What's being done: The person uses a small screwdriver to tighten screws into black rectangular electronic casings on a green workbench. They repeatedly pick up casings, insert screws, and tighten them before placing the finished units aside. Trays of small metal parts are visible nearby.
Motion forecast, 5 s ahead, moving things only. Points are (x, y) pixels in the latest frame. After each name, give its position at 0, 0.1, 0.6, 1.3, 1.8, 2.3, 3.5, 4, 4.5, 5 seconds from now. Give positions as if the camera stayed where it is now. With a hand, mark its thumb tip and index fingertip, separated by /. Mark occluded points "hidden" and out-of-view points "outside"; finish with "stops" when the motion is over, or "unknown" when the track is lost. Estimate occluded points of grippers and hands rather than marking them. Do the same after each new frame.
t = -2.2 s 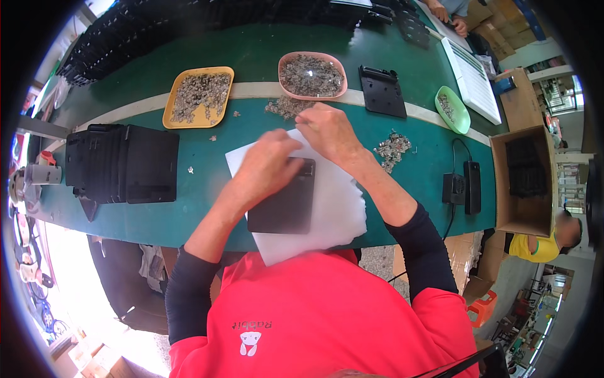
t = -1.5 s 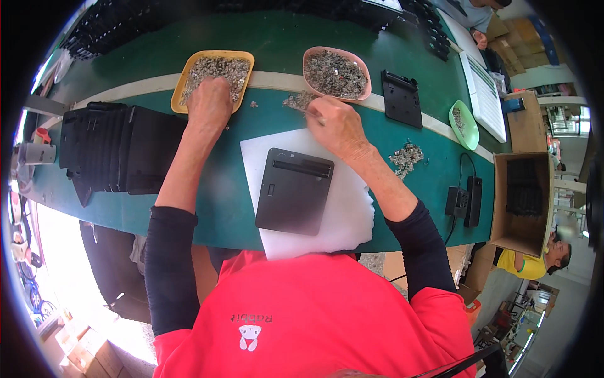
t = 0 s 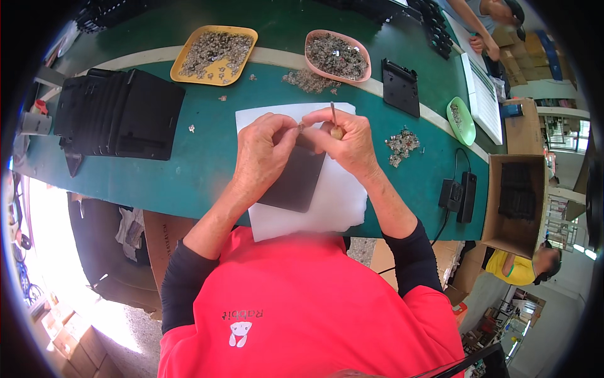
black rectangular plastic casing: (292, 172) (292, 172) (291, 165) (281, 173) (283, 177) (283, 178) (283, 177) (278, 174) (273, 175) (270, 175)
small yellow-handled screwdriver: (335, 125) (337, 121) (344, 134) (321, 148) (309, 161) (305, 183) (314, 133) (316, 138) (315, 142) (311, 145)
small metal hinge clip: hidden hidden (335, 114) hidden hidden (343, 129) stops
left hand: (294, 129)/(293, 127) (295, 130)/(293, 129) (267, 152)/(267, 148) (291, 125)/(293, 118) (288, 141)/(281, 137) (274, 132)/(276, 128) (276, 135)/(278, 130) (273, 136)/(275, 128) (270, 139)/(267, 134) (270, 136)/(269, 133)
right hand: (307, 132)/(308, 126) (308, 133)/(307, 127) (332, 134)/(334, 133) (319, 149)/(318, 146) (320, 156)/(320, 154) (318, 167)/(318, 165) (309, 160)/(314, 152) (305, 161)/(309, 154) stops

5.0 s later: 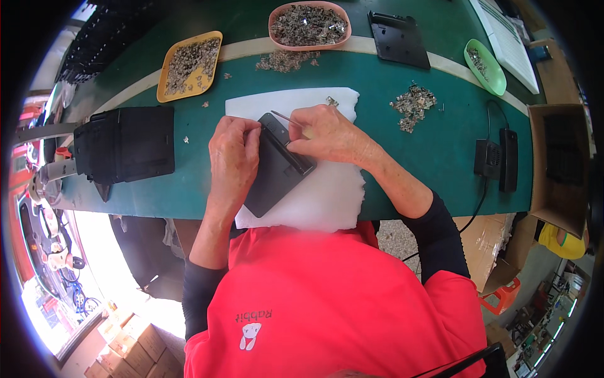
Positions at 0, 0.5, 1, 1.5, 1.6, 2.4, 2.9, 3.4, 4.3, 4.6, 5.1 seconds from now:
black rectangular plastic casing: (270, 166) (278, 167) (269, 162) (271, 160) (271, 161) (273, 162) (274, 160) (274, 162) (272, 162) (273, 164) (281, 160)
small yellow-handled screwdriver: (300, 128) (299, 131) (300, 130) (316, 127) (313, 130) (312, 149) (317, 152) (307, 144) (289, 132) (298, 127) (312, 119)
left hand: (255, 129)/(255, 126) (261, 130)/(259, 124) (278, 152)/(263, 125) (293, 159)/(265, 127) (292, 159)/(265, 127) (298, 158)/(270, 127) (298, 159)/(273, 126) (297, 157)/(272, 125) (288, 155)/(259, 120) (286, 152)/(261, 120) (275, 138)/(260, 113)
right hand: (295, 147)/(301, 139) (293, 148)/(298, 139) (295, 149)/(299, 138) (310, 138)/(309, 131) (321, 145)/(311, 132) (329, 164)/(312, 142) (324, 169)/(311, 143) (303, 167)/(310, 166) (302, 149)/(286, 124) (296, 155)/(285, 136) (306, 124)/(297, 114)

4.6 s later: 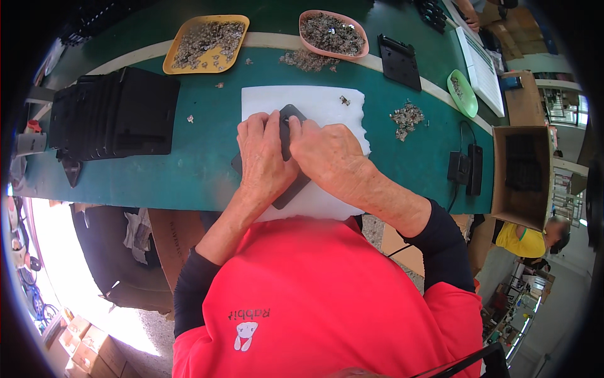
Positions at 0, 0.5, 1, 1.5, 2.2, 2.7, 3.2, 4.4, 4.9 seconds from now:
black rectangular plastic casing: (281, 155) (286, 153) (286, 100) (269, 130) stops
small yellow-handled screwdriver: (310, 123) (323, 118) (334, 114) (328, 129) (318, 149) (316, 153) (311, 157) (337, 103) (350, 141)
left hand: (294, 145)/(277, 110) (285, 131)/(273, 104) (286, 112)/(294, 100) (296, 160)/(296, 147) (298, 154)/(299, 146) (296, 157)/(300, 149) (294, 157)/(299, 153) (293, 135)/(294, 121) (288, 136)/(295, 121)
right hand: (307, 149)/(299, 129) (321, 121)/(311, 111) (331, 115)/(325, 111) (331, 134)/(326, 131) (328, 153)/(324, 153) (332, 161)/(324, 155) (325, 169)/(322, 157) (327, 111)/(323, 109) (332, 139)/(330, 123)

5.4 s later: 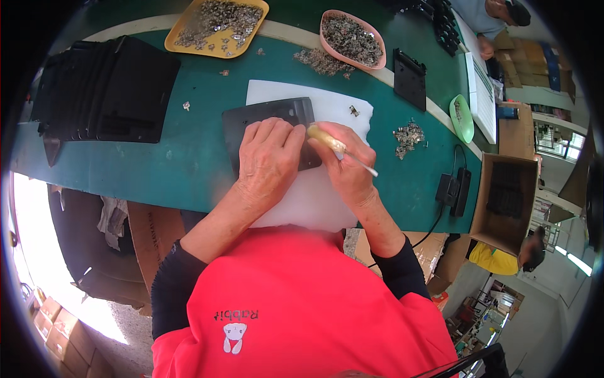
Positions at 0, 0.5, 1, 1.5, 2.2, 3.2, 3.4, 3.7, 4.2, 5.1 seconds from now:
black rectangular plastic casing: (271, 137) (274, 135) (272, 138) (273, 136) (283, 130) (422, 66) (411, 71) (411, 75) (414, 79) (414, 79)
black rectangular plastic casing: (142, 91) (142, 91) (142, 91) (142, 91) (142, 91) (142, 91) (142, 91) (140, 91) (149, 77) (304, 146)
small yellow-handled screwdriver: (338, 146) (347, 84) (320, 67) (326, 76) (361, 135) (438, 87) (421, 92) (417, 96) (412, 106) (365, 115)
left hand: (290, 143)/(301, 127) (291, 139)/(299, 117) (289, 142)/(299, 119) (291, 141)/(297, 118) (287, 162)/(291, 99) (110, 80)/(89, 72) (113, 82)/(96, 69) (114, 84)/(103, 72) (110, 78)/(102, 77) (304, 188)/(318, 177)
right hand: (314, 144)/(318, 132) (320, 91)/(320, 95) (300, 82)/(309, 90) (308, 89)/(315, 94) (348, 138)/(342, 141) (430, 88)/(440, 85) (417, 94)/(425, 92) (414, 102)/(419, 98) (403, 105)/(401, 105) (352, 116)/(354, 114)

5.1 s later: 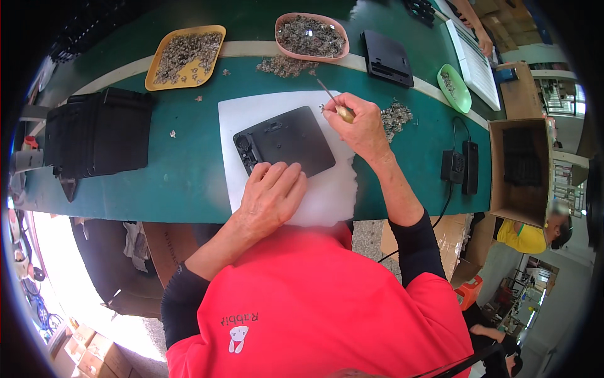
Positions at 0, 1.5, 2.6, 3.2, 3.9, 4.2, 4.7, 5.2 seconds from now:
black rectangular plastic casing: (285, 149) (293, 172) (298, 170) (296, 168) stops
small yellow-handled screwdriver: (340, 107) (288, 116) (284, 110) (285, 111) (294, 131) (289, 134) stops
left hand: (291, 189)/(300, 176) (267, 152)/(259, 132) (270, 149)/(264, 131) (267, 147)/(262, 126) (274, 152)/(269, 131) (275, 154)/(267, 133) (277, 155)/(267, 132) (275, 150)/(254, 129)
right hand: (327, 111)/(329, 109) (277, 131)/(281, 130) (275, 130)/(286, 123) (277, 129)/(281, 129) (309, 142)/(293, 125) (312, 144)/(292, 126) (310, 155)/(287, 132) (315, 144)/(293, 129)

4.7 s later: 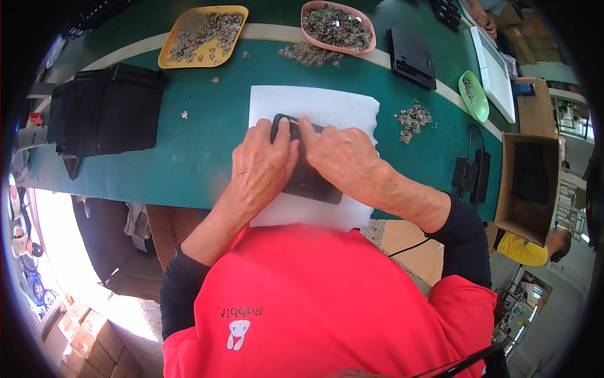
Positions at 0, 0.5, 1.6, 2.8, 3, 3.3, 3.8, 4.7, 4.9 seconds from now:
small yellow-handled screwdriver: (302, 124) (304, 121) (309, 123) (314, 128) (310, 124) (309, 122) (300, 124) stops
left hand: (292, 144)/(285, 120) (291, 139)/(271, 116) (286, 136)/(276, 116) (292, 139)/(283, 117) (291, 136)/(283, 115) stops
right hand: (326, 148)/(305, 121) (333, 137)/(311, 120) (339, 136)/(316, 121) (324, 132)/(315, 126) (324, 130)/(318, 131) (322, 133)/(322, 135) (320, 136)/(314, 132) (311, 132)/(313, 133) (316, 133)/(317, 134)

